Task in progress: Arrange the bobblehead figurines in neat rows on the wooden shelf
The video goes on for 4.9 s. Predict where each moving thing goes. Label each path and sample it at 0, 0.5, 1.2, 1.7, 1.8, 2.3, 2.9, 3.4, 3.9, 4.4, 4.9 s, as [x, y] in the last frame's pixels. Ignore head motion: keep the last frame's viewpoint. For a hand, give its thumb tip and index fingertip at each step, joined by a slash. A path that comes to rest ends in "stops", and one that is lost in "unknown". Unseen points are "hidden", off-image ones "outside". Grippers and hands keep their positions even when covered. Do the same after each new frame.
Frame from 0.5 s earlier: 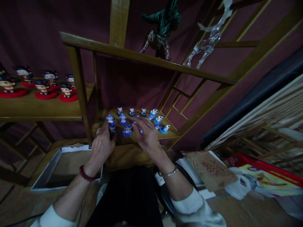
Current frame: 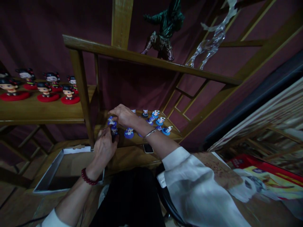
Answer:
left hand: [115, 134]/[112, 128] [115, 134]/[113, 129] [116, 135]/[113, 129] [116, 135]/[110, 125] [116, 135]/[110, 124] [117, 136]/[110, 124] [119, 153]/[123, 143] [122, 157]/[128, 145] stops
right hand: [112, 119]/[107, 117] [112, 122]/[108, 120] [112, 122]/[109, 119] [113, 115]/[110, 109] [114, 112]/[111, 105] [136, 151]/[128, 146] [139, 152]/[132, 146] [136, 152]/[130, 145] [137, 151]/[131, 145] [138, 153]/[132, 147] [139, 153]/[133, 147]

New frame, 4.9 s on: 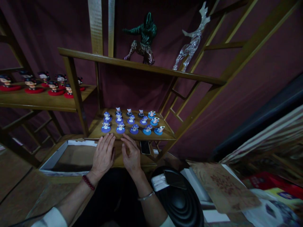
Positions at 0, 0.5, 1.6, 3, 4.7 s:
left hand: [113, 149]/[116, 137] [114, 148]/[116, 137] [122, 153]/[121, 139] [116, 156]/[121, 141] [76, 174]/[82, 168]
right hand: [124, 145]/[119, 139] [125, 146]/[119, 141] [139, 149]/[135, 140] [137, 150]/[133, 141] [92, 167]/[92, 165]

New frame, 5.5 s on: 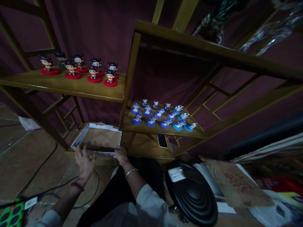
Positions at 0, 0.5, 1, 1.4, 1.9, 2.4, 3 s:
left hand: [94, 151]/[87, 144] [93, 149]/[92, 144] [92, 151]/[91, 145] [94, 153]/[93, 146] [107, 154]/[109, 148] [116, 157]/[118, 149] [117, 159]/[118, 151]

